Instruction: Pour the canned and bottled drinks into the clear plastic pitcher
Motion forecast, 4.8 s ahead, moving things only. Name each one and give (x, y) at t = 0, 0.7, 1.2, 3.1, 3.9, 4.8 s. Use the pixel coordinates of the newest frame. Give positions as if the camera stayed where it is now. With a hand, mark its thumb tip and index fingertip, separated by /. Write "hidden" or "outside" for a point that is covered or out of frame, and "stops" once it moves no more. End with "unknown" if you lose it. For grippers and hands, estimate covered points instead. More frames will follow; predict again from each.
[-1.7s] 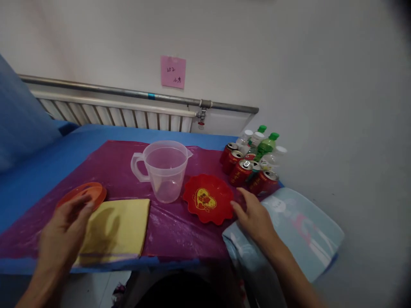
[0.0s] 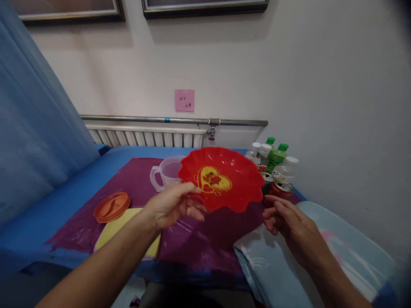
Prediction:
red scalloped plastic bowl: (221, 179) (168, 138) (170, 139) (186, 146) (190, 132) (192, 131)
clear plastic pitcher: (172, 175) (172, 175) (172, 175) (169, 171) (190, 168) (189, 170)
left hand: (201, 189)/(202, 190) (159, 153)/(161, 151) (159, 155)/(160, 157) (168, 148)/(168, 147) (177, 146)/(176, 145) (178, 146)/(178, 144)
right hand: (273, 200)/(264, 197) (249, 209)/(245, 208) (244, 210)/(241, 210) (176, 188)/(177, 175) (198, 176)/(200, 159) (195, 178)/(197, 163)

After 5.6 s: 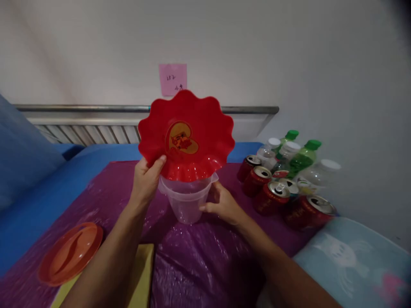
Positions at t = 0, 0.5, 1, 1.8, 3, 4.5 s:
red scalloped plastic bowl: (186, 137) (184, 143) (176, 139) (185, 128) (185, 147) (188, 155)
left hand: (165, 154)/(164, 149) (163, 153)/(159, 146) (162, 157)/(158, 153) (164, 158)/(162, 152) (161, 157)/(157, 153) (162, 155)/(155, 148)

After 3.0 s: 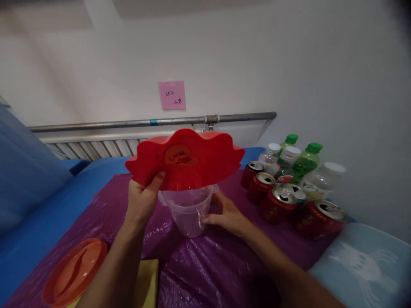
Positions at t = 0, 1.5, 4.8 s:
red scalloped plastic bowl: (185, 160) (188, 167) (148, 194)
red drink can with raised tab: (277, 204) (277, 204) (271, 199)
right hand: (201, 220)/(198, 191) (200, 220)/(198, 191) (263, 201)/(256, 176)

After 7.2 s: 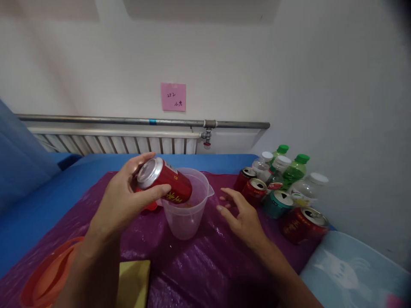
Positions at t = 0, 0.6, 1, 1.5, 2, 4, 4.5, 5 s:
red drink can with raised tab: (165, 181) (173, 183) (173, 183) (172, 182) (167, 178) hidden hidden (124, 149)
left hand: (170, 184)/(153, 155) (181, 185)/(167, 159) (183, 187)/(168, 159) (180, 186)/(167, 159) (175, 181)/(161, 153) unknown
right hand: (220, 205)/(219, 189) (218, 207)/(215, 194) (217, 209)/(213, 195) (215, 211)/(211, 196) (213, 218)/(207, 205) (213, 229)/(207, 218) stops

